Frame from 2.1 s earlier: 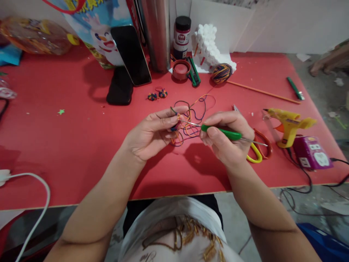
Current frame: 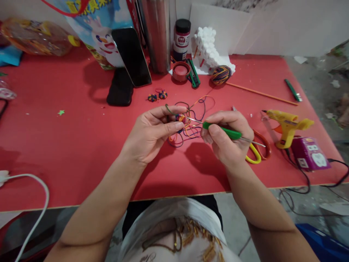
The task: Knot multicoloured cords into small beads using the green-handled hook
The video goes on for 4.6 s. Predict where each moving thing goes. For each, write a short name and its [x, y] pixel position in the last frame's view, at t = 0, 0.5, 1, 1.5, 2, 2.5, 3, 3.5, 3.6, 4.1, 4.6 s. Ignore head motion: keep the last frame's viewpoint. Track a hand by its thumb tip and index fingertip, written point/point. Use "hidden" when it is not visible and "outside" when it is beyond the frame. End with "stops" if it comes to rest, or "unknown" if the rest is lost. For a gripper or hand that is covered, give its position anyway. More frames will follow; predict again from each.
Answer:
left hand: [189, 125]/[186, 108] [187, 122]/[181, 116] [186, 120]/[180, 115] [186, 119]/[180, 114] [186, 118]/[182, 114] [188, 116]/[183, 114] [187, 116]/[183, 114] [186, 114]/[182, 117] stops

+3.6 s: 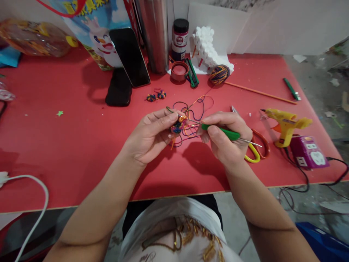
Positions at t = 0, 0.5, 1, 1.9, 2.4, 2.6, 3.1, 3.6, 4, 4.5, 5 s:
green-handled crochet hook: [221, 132] [220, 129] [221, 130] [222, 130] [222, 131] [221, 131] [220, 130] [217, 130] [214, 128] [217, 131] [218, 130]
multicoloured knotted cord piece with trailing cord: [178, 125] [178, 127] [178, 126] [177, 126] [176, 127] [176, 127] [183, 127] [185, 129] [184, 127] [180, 122] [177, 120]
left hand: [184, 115]/[180, 116] [184, 117]/[178, 116] [182, 116]/[178, 117] [182, 114]/[181, 116] [183, 115]/[179, 116] [184, 116]/[180, 116] [187, 119]/[184, 117] [195, 124]/[182, 118] [192, 124]/[181, 120] [186, 115]/[179, 115] [184, 111]/[177, 112]

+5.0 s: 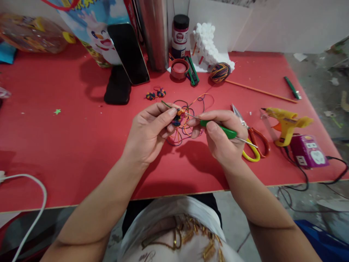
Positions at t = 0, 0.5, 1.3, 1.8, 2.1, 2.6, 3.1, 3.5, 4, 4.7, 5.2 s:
green-handled crochet hook: [219, 129] [219, 130] [219, 130] [220, 129] [220, 129] [218, 129] [214, 129] [213, 130] [207, 130] [211, 127] [213, 126]
multicoloured knotted cord piece with trailing cord: [178, 118] [178, 119] [178, 119] [178, 120] [178, 120] [182, 122] [183, 124] [183, 124] [182, 123] [179, 122] [177, 121]
left hand: [184, 109]/[177, 110] [182, 112]/[178, 113] [182, 111]/[175, 114] [184, 113]/[176, 115] [186, 112]/[177, 116] [186, 117]/[181, 112] [192, 120]/[182, 108] [193, 122]/[183, 107] [188, 122]/[184, 104] [188, 122]/[181, 98] [184, 120]/[179, 95]
right hand: [206, 125]/[203, 116] [206, 126]/[202, 118] [205, 126]/[200, 119] [207, 126]/[203, 119] [207, 125]/[204, 119] [206, 124]/[202, 117] [201, 124]/[198, 116] [199, 128]/[195, 118] [192, 129]/[188, 117] [201, 125]/[194, 115] [203, 124]/[195, 116]

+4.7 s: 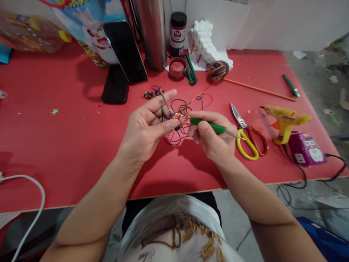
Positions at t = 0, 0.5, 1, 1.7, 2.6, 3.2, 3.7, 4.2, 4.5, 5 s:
green-handled crochet hook: [208, 125] [210, 125] [216, 126] [222, 130] [225, 124] [225, 122] [228, 121] [225, 122] stops
multicoloured knotted cord piece with trailing cord: [176, 121] [174, 120] [172, 123] [177, 143] [178, 132] [179, 124] stops
left hand: [185, 121]/[178, 97] [181, 119]/[176, 93] [180, 123]/[178, 94] [185, 148]/[203, 124] [185, 133]/[194, 107] [182, 121]/[187, 103] [181, 120]/[186, 103] [182, 120]/[186, 104] [183, 121]/[187, 104] [187, 121]/[185, 102]
right hand: [198, 123]/[191, 114] [200, 123]/[192, 114] [204, 125]/[199, 116] [212, 134]/[203, 133] [220, 120]/[207, 125] [217, 115]/[209, 115] [220, 113]/[210, 115] [215, 115]/[207, 116] stops

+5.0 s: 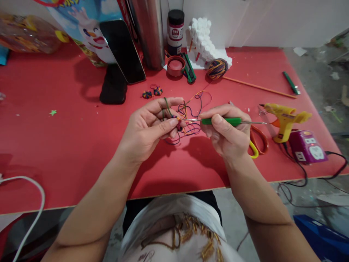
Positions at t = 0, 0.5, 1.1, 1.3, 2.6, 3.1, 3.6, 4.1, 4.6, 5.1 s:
left hand: [184, 121]/[183, 101] [185, 117]/[179, 101] [187, 117]/[179, 111] [187, 118]/[180, 112] [186, 118]/[183, 115] [185, 116]/[182, 115] [180, 114]/[179, 113] [181, 115]/[179, 113] [183, 118]/[182, 116] [184, 117]/[183, 116]

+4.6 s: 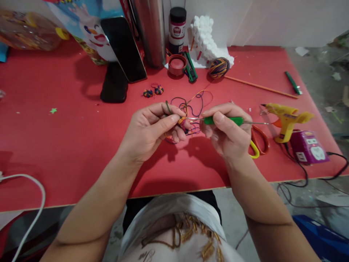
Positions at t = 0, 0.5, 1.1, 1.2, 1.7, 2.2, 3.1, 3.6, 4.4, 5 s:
green-handled crochet hook: [224, 120] [218, 120] [215, 118] [215, 118] [211, 119] [201, 116] [213, 118] stops
multicoloured knotted cord piece with trailing cord: [183, 122] [184, 123] [183, 117] [183, 117] [180, 118] [179, 116] [177, 115] [177, 115] [178, 120] [178, 121]
left hand: [185, 117]/[184, 115] [187, 117]/[186, 116] [184, 114]/[182, 114] [185, 114]/[182, 111] [184, 118]/[182, 101] [183, 115]/[178, 110] [176, 106]/[176, 106] [176, 107]/[176, 107] [176, 112]/[176, 112] [176, 108]/[177, 111]
right hand: [214, 111]/[205, 114] [212, 111]/[202, 114] [212, 107]/[200, 110] [212, 107]/[201, 110] [207, 109]/[196, 110] [202, 106]/[192, 108] [209, 107]/[199, 109] stops

